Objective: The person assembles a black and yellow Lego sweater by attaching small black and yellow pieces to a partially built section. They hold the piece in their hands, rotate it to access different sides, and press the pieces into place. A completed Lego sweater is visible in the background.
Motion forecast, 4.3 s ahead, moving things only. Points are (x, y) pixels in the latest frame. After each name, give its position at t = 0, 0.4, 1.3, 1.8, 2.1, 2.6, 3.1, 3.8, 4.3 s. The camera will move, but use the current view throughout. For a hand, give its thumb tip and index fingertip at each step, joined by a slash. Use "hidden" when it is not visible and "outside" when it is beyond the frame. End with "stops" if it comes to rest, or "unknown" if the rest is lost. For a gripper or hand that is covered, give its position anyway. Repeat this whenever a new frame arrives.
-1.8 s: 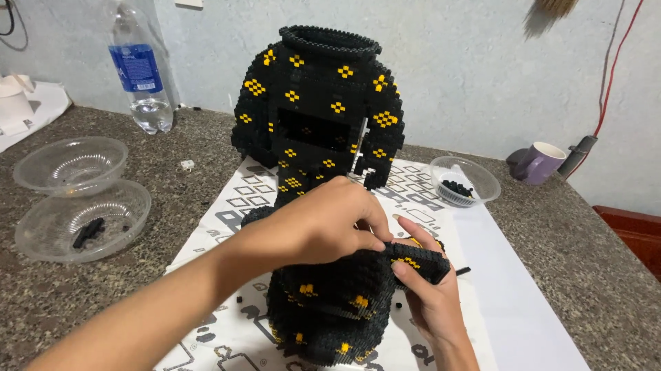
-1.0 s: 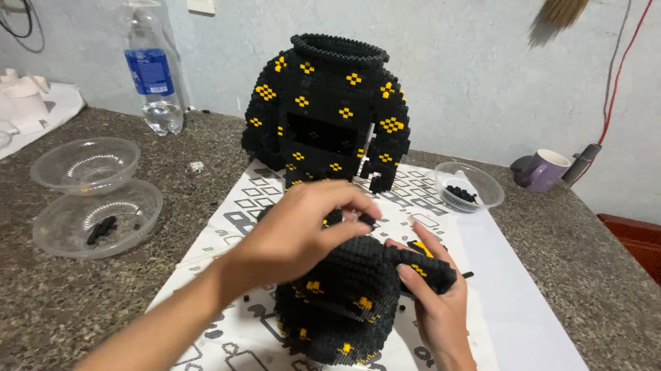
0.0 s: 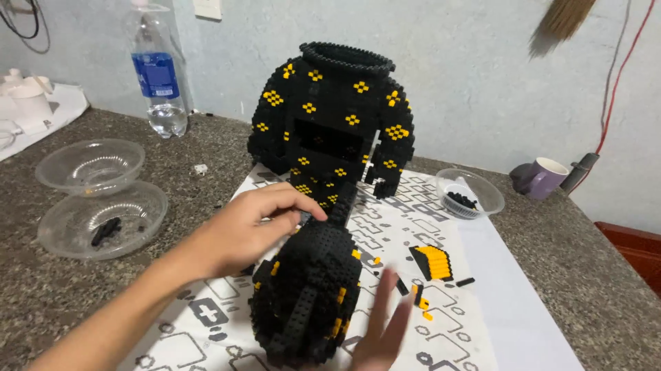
black and yellow Lego head with ears: (308, 294) (303, 295) (296, 290) (288, 288) (285, 287) (284, 288) (303, 287) (330, 285) (329, 290)
left hand: (298, 217)/(325, 220) (307, 251)/(320, 250) (311, 263)/(316, 261) (302, 261)/(306, 261) (299, 263)/(306, 265) (291, 270)/(307, 254) (266, 276)/(284, 246) (260, 218)/(313, 224) (304, 272)/(309, 241)
right hand: (374, 341)/(407, 293) (337, 288)/(367, 227) (338, 291)/(372, 230) (320, 289)/(354, 243) (330, 288)/(369, 250) (333, 297)/(379, 247) (332, 298)/(370, 226) (349, 301)/(434, 274) (384, 287)/(414, 291)

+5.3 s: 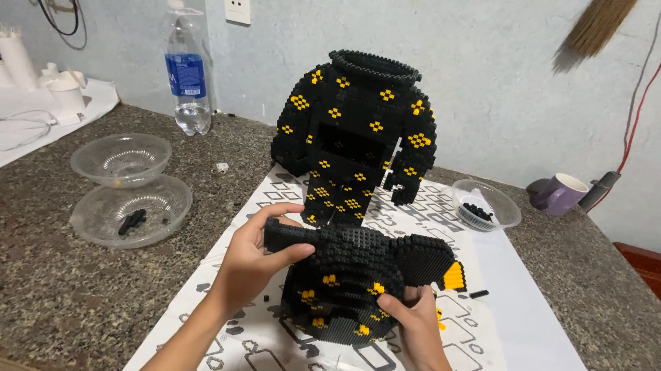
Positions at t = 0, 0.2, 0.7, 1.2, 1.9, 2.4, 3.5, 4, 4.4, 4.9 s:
black and yellow Lego head with ears: (344, 282) (345, 282) (345, 282) (346, 282) (344, 277) (345, 279) (330, 283) (337, 277) (342, 280) (345, 279)
left hand: (309, 246)/(303, 211) (311, 246)/(304, 212) (326, 248)/(324, 223) (327, 250)/(324, 236) (321, 248)/(324, 229) (319, 244)/(322, 233) (295, 226)/(307, 216) (306, 232)/(317, 219) (326, 234)/(337, 225) (326, 239)/(338, 231)
right hand: (383, 294)/(412, 299) (385, 293)/(408, 294) (384, 293)/(412, 297) (384, 295)/(413, 301) (386, 295)/(416, 305) (386, 296)/(414, 306) (387, 308)/(390, 301) (404, 281)/(411, 317) (415, 277)/(400, 291) (412, 277)/(410, 304)

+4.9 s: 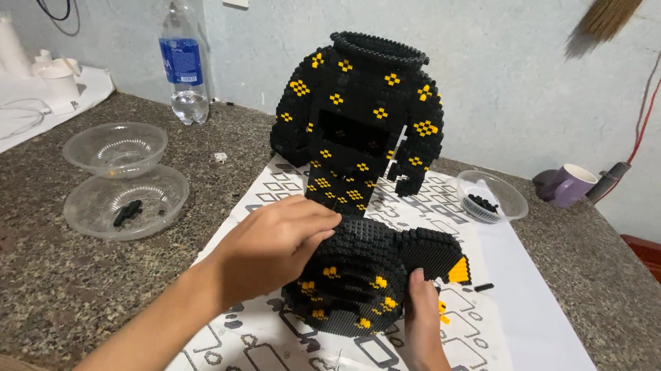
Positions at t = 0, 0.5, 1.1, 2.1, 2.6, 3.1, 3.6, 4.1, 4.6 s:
black and yellow Lego head with ears: (347, 274) (352, 274) (348, 274) (348, 277) (351, 281) (352, 285) stops
left hand: (328, 233)/(340, 224) (327, 227)/(315, 243) (324, 225)/(324, 216) (320, 222)/(334, 208) (327, 233)/(342, 223) (329, 229)/(344, 217) (342, 247)/(341, 236) (348, 236)/(353, 236) (350, 238)/(355, 241)
right hand: (417, 271)/(414, 299) (415, 268)/(409, 301) (417, 270)/(419, 299) (421, 265)/(392, 256) (426, 264)/(399, 250) (426, 262)/(395, 252) (426, 255)/(390, 247) stops

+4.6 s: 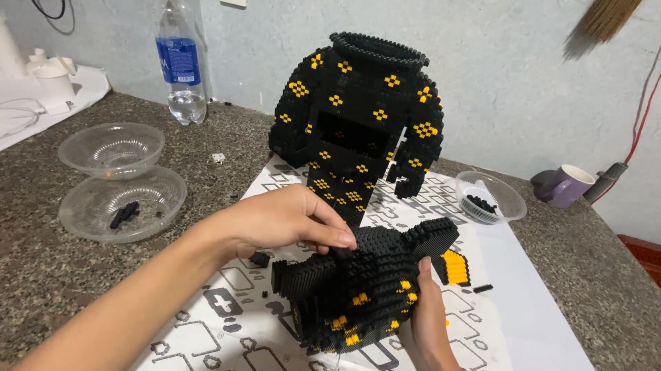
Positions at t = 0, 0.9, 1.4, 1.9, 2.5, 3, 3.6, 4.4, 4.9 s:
black and yellow Lego head with ears: (356, 289) (357, 289) (356, 288) (359, 291) (355, 297) (354, 297) (351, 299) (351, 301) (355, 291)
left hand: (351, 243)/(356, 246) (351, 243)/(353, 247) (355, 227)/(353, 232) (347, 237)/(360, 243) (336, 268)/(351, 255) (338, 268)/(340, 261) (326, 285)/(338, 256) (315, 287)/(310, 245) (316, 263)/(320, 234)
right hand: (426, 257)/(387, 250) (425, 256)/(389, 245) (427, 257)/(389, 248) (433, 261)/(394, 257) (410, 309)/(388, 296) (406, 300)/(400, 300) (404, 299)/(388, 292) (404, 300)/(387, 295) (402, 293)/(403, 287)

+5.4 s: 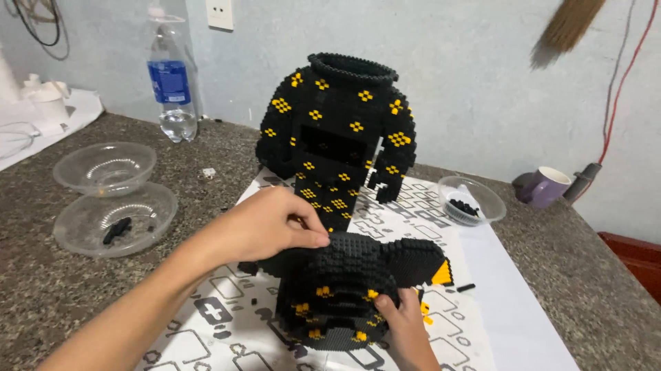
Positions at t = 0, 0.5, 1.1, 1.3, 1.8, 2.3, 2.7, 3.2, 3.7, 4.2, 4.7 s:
black and yellow Lego head with ears: (336, 290) (337, 287) (342, 283) (348, 286) (348, 283) (349, 282) (350, 280) (351, 282) (345, 280) (339, 276) (337, 279)
left hand: (329, 241)/(325, 243) (282, 245)/(304, 228) (327, 320)/(317, 253) (334, 321)/(328, 248) (322, 341)/(345, 255) (327, 337)/(342, 251) (326, 333)/(345, 253) (323, 341)/(346, 257) (323, 331)/(324, 243) (278, 266)/(297, 231) (245, 273)/(256, 255)
right hand: (379, 289)/(380, 284) (384, 285)/(382, 280) (393, 264)/(398, 249) (399, 262)/(403, 249) (399, 261)/(401, 248) (398, 261)/(400, 248) (397, 259)/(400, 247) (388, 274)/(398, 247) (361, 309)/(395, 238) (365, 304)/(386, 245) (400, 252)/(396, 235)

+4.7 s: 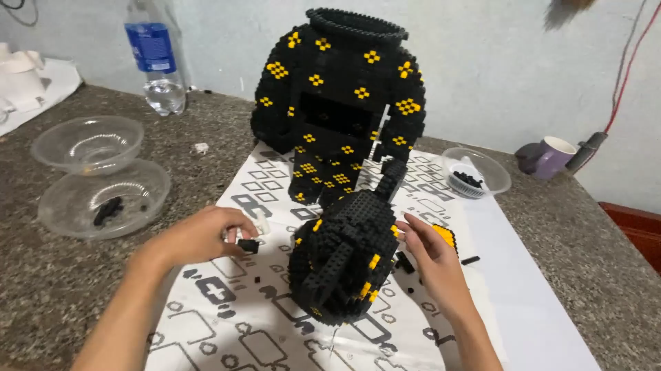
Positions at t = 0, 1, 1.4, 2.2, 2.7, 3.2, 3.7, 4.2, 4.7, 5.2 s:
black and yellow Lego head with ears: (343, 258) (343, 258) (343, 258) (343, 258) (350, 257) (332, 243) (340, 253) (342, 253) (337, 256) (320, 253)
small black Lego brick cluster: (248, 245) (282, 237) (281, 239) (282, 240) (282, 240) hidden hidden hidden hidden hidden
tiny black Lego piece: hidden (407, 262) (404, 265) hidden hidden hidden hidden hidden hidden (341, 178)
left hand: (247, 255)/(258, 236) (276, 240)/(287, 237) (277, 247)/(287, 241) (289, 214)/(303, 215) (346, 285)/(335, 248) (288, 245)/(294, 216) (282, 244)/(293, 220) (290, 227)/(309, 205) (272, 215)/(298, 196) (314, 200)/(319, 169)
right hand: (411, 231)/(405, 213) (416, 268)/(414, 241) (405, 274)/(398, 247) (410, 259)/(411, 234) (412, 253)/(413, 231) (413, 253)/(416, 230) (414, 253)/(413, 247) (422, 255)/(420, 241) (466, 235)/(488, 215) (351, 190)/(373, 155)

